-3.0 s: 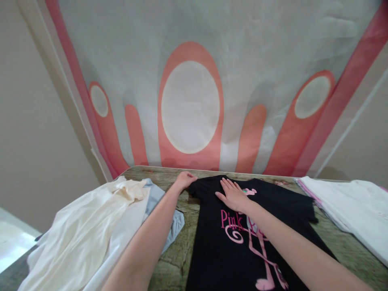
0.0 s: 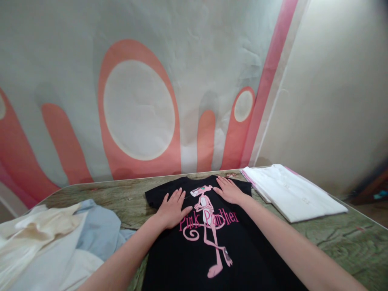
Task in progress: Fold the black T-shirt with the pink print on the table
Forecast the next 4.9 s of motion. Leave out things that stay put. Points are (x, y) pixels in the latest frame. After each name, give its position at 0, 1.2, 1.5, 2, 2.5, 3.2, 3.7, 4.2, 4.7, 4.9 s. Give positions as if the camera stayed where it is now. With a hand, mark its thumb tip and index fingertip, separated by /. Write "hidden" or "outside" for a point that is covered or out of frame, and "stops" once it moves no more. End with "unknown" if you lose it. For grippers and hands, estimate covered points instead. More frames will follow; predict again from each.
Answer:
left hand: (191, 207)/(186, 193) (192, 206)/(186, 192) (229, 215)/(226, 197) (258, 219)/(247, 201) (258, 219)/(247, 201) (259, 221)/(247, 201) (258, 221)/(246, 201) (248, 212)/(243, 213) (181, 179)/(179, 180) (180, 183)/(177, 182)
right hand: (214, 188)/(217, 179) (257, 189)/(253, 188) (251, 190)/(250, 188) (251, 191)/(249, 186) (251, 181)/(250, 178) (246, 179)/(246, 179) (231, 186)/(225, 181) (225, 192)/(223, 182) (212, 191)/(211, 182) (201, 192)/(201, 183)

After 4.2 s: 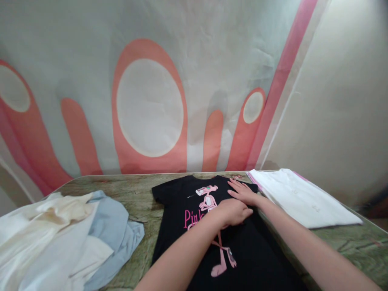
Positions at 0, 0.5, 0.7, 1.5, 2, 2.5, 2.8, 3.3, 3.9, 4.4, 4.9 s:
left hand: (254, 213)/(248, 215) (186, 177)/(185, 177) (186, 180)/(183, 179) (183, 180)/(184, 177) (184, 180)/(183, 178) (180, 179)/(182, 177) (179, 179)/(180, 177) (197, 183)/(192, 181) (200, 185)/(191, 178) (199, 181)/(190, 176) (210, 205)/(206, 192)
right hand: (230, 192)/(228, 183) (217, 190)/(216, 182) (206, 190)/(206, 182) unknown

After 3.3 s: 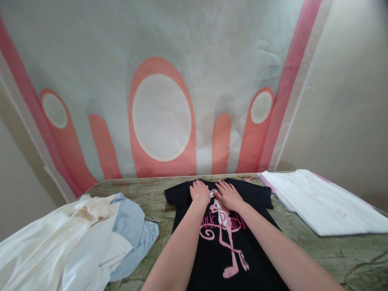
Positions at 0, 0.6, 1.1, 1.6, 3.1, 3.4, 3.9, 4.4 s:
black T-shirt with pink print: (224, 228) (225, 226) (225, 220) (224, 219) (226, 218) (223, 217) stops
left hand: (207, 185)/(203, 183) (210, 187)/(201, 181) (209, 183)/(200, 178) (221, 206)/(217, 194) (230, 220)/(229, 204) unknown
right hand: (215, 192)/(216, 184) (225, 188)/(230, 181) (223, 185)/(228, 178) (228, 214)/(225, 198) (267, 228)/(263, 214) (271, 196)/(270, 192) (266, 191)/(267, 187) (267, 192)/(264, 183)

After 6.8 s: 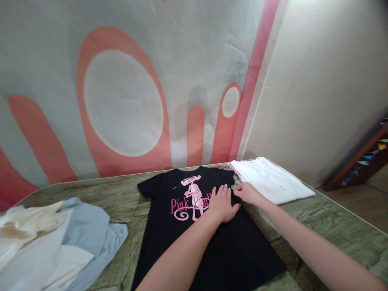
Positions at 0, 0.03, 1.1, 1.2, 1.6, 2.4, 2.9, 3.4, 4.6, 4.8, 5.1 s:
left hand: (241, 203)/(232, 189) (241, 203)/(232, 189) (243, 206)/(232, 189) (243, 207)/(232, 189) (238, 202)/(234, 190) (176, 209)/(172, 195) (170, 245)/(169, 220) (171, 245)/(167, 221) (174, 237)/(171, 216) (180, 252)/(179, 224) (180, 251)/(178, 223)
right hand: (236, 192)/(238, 197) (236, 191)/(238, 196) (236, 194)/(239, 198) (237, 197)/(240, 200) (244, 207)/(248, 211) (254, 221)/(234, 211) (231, 228)/(220, 215) (221, 222)/(217, 203) (221, 225)/(218, 203) (219, 230)/(215, 205) (208, 264)/(197, 231)

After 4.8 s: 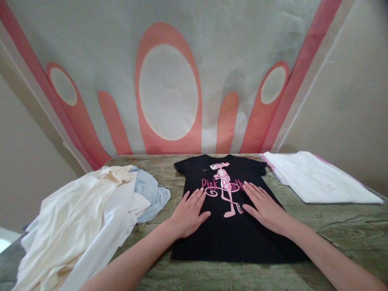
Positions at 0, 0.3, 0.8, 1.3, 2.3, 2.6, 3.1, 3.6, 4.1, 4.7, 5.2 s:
left hand: (211, 214)/(209, 195) (210, 214)/(208, 194) (209, 212)/(208, 193) (209, 213)/(208, 193) (209, 218)/(207, 196) (239, 179)/(231, 170) (241, 174)/(233, 164) (241, 174)/(232, 164) (237, 180)/(235, 167) (217, 165)/(208, 159) (213, 167)/(207, 159)
right hand: (245, 207)/(242, 187) (234, 227)/(225, 202) (246, 206)/(249, 188) (216, 185)/(213, 173) (244, 159)/(245, 160) (233, 157)/(233, 155) (232, 156)/(232, 157) (228, 164)/(225, 161) (226, 165)/(225, 159) (222, 171)/(221, 164) (221, 172)/(221, 164)

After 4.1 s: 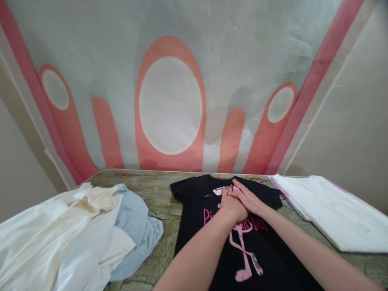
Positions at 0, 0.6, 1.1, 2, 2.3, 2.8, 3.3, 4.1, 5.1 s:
left hand: (248, 209)/(244, 191) (224, 188)/(212, 179) (218, 190)/(211, 179) (178, 187)/(170, 182) (176, 187)/(172, 187) (176, 183)/(175, 182) (204, 193)/(206, 186) (234, 231)/(234, 211) (257, 268)/(252, 228)
right hand: (234, 189)/(232, 180) (230, 196)/(228, 187) (229, 198)/(227, 186) (206, 212)/(203, 197) (195, 213)/(195, 196) (234, 196)/(239, 186) (234, 192)/(238, 183) (279, 243)/(275, 217) (294, 271)/(284, 235)

